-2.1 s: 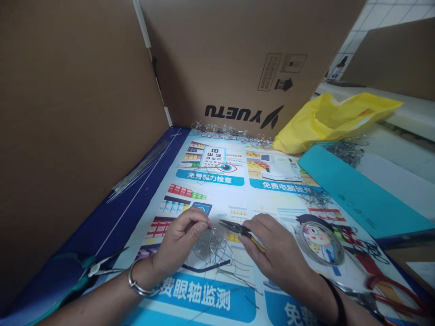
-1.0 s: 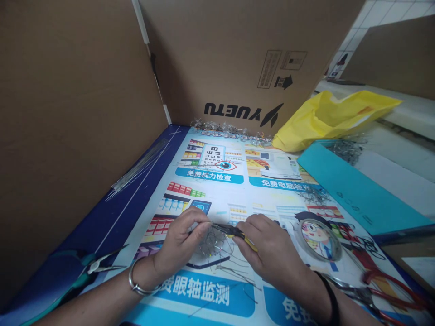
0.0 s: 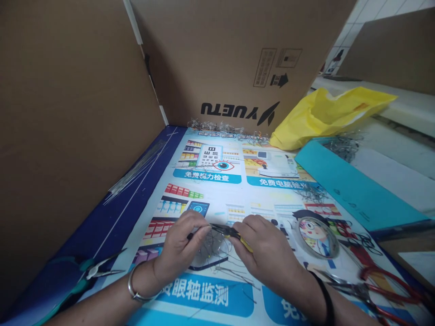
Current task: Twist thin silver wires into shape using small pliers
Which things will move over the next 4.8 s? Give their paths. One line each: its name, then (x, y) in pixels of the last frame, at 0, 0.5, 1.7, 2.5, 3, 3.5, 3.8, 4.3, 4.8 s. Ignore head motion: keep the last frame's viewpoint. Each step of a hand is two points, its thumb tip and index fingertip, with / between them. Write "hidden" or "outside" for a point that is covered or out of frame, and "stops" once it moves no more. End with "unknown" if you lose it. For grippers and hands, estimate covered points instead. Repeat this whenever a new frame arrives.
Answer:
yellow-handled pliers: (234, 233) (233, 234) (249, 212) (250, 204) stops
silver wire sculpture: (212, 243) (211, 243) (214, 224) (214, 217) (212, 215) (212, 215) (212, 215) stops
left hand: (207, 227)/(212, 230) (207, 228)/(212, 232) (197, 205)/(199, 206) (205, 201)/(204, 203) (204, 201)/(203, 197) (206, 202)/(205, 199) (205, 200)/(204, 198) (203, 200)/(204, 197) (201, 200)/(201, 196)
right hand: (234, 238)/(234, 234) (232, 240)/(235, 239) (245, 212)/(243, 205) (225, 220)/(221, 209) (225, 219)/(221, 211) (225, 219)/(222, 213) (225, 219)/(222, 213) (225, 222)/(222, 211) (224, 227)/(221, 206)

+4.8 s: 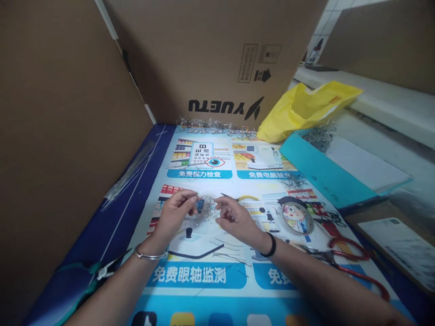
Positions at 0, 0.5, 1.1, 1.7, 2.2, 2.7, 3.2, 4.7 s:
silver wire sculpture: (205, 208) (207, 209) (209, 214) (207, 216) (208, 217) (209, 215) (211, 217) (210, 220)
left hand: (196, 198)/(196, 195) (195, 199)/(195, 195) (197, 202)/(198, 199) (203, 207)/(204, 204) (203, 206)/(204, 202) (202, 206)/(205, 202) (202, 209)/(205, 204) (205, 211)/(206, 206)
right hand: (218, 219)/(215, 202) (220, 216)/(217, 199) (218, 212)/(219, 212) (220, 214)/(216, 204) (220, 213)/(216, 204) (227, 210)/(219, 205) (226, 206)/(222, 204) (221, 218)/(216, 203)

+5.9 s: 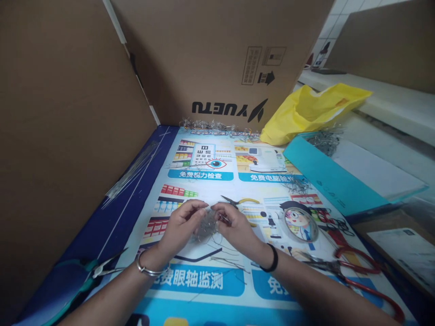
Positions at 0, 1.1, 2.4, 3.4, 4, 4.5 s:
silver wire sculpture: (207, 223) (209, 224) (205, 228) (203, 223) (207, 216) (204, 214)
left hand: (204, 210)/(206, 207) (203, 209)/(205, 206) (200, 211)/(202, 208) (196, 204)/(198, 202) (196, 201)/(198, 199) (197, 199)/(199, 196)
right hand: (220, 223)/(212, 210) (218, 228)/(215, 210) (220, 217)/(209, 216) (217, 216)/(214, 211) (220, 210)/(220, 208) (216, 206)/(217, 204)

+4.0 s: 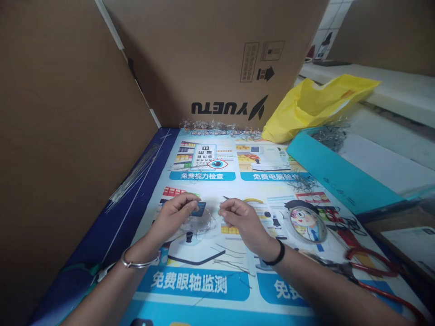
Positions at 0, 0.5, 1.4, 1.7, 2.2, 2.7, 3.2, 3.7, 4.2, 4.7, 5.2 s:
silver wire sculpture: (208, 218) (205, 216) (204, 227) (205, 226) (205, 227) (206, 223) (207, 221) (199, 211) (199, 210) (203, 210) (203, 215)
left hand: (196, 203)/(199, 201) (198, 201)/(200, 198) (202, 213)/(206, 213) (202, 214)/(207, 213) (203, 214)/(208, 213) (199, 207)/(201, 203) (198, 204)/(199, 201) (190, 196)/(190, 193) (190, 198)/(189, 194) stops
right hand: (221, 212)/(222, 209) (218, 208)/(219, 205) (218, 211)/(212, 213) (220, 212)/(215, 211) (216, 227)/(210, 217) (219, 221)/(215, 209) (223, 215)/(220, 204) (219, 217)/(220, 214) (210, 226)/(211, 221) (213, 223)/(216, 223) (213, 229)/(216, 228)

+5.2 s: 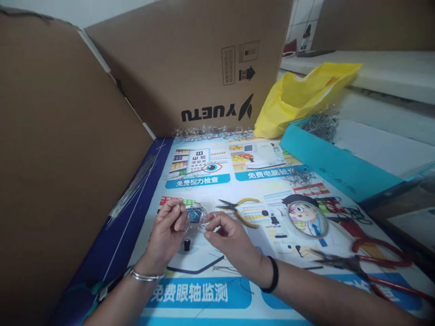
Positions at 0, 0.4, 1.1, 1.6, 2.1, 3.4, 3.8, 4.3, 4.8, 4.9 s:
left hand: (182, 208)/(181, 204) (184, 208)/(181, 205) (184, 209)/(182, 206) (184, 210)/(183, 207) (182, 210)/(182, 206) (185, 211)/(187, 208) stops
right hand: (206, 234)/(209, 233) (207, 237)/(210, 235) (207, 235)/(208, 229) (206, 232)/(214, 219) (206, 233)/(210, 217) (207, 234)/(213, 224) (206, 235)/(212, 224) (209, 234)/(213, 223) (209, 230)/(212, 219) (210, 229)/(213, 217)

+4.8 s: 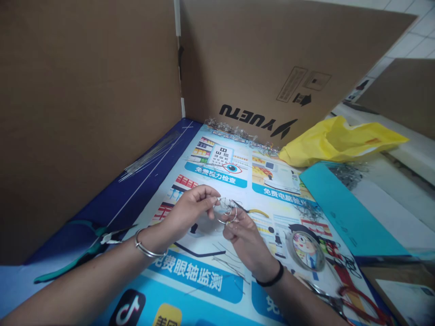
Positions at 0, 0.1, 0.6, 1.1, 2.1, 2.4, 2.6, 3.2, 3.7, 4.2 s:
silver wire sculpture: (226, 211) (226, 211) (225, 210) (226, 210) (228, 210) (227, 212) (225, 212) (218, 214) (214, 213) (194, 179)
left hand: (219, 199)/(219, 198) (220, 198)/(220, 197) (221, 199)/(220, 198) (220, 200)/(220, 200) (219, 202)/(219, 199) (219, 202)/(218, 199) (218, 201)/(217, 198) (217, 200)/(216, 199) (213, 201)/(215, 203) (189, 167)/(189, 165)
right hand: (228, 224)/(232, 215) (229, 224)/(232, 214) (229, 225)/(232, 216) (230, 222)/(233, 213) (233, 219)/(233, 211) (233, 220)/(233, 211) (232, 222)/(232, 214) (222, 228)/(221, 218) (224, 223)/(223, 217) (264, 200)/(262, 197)

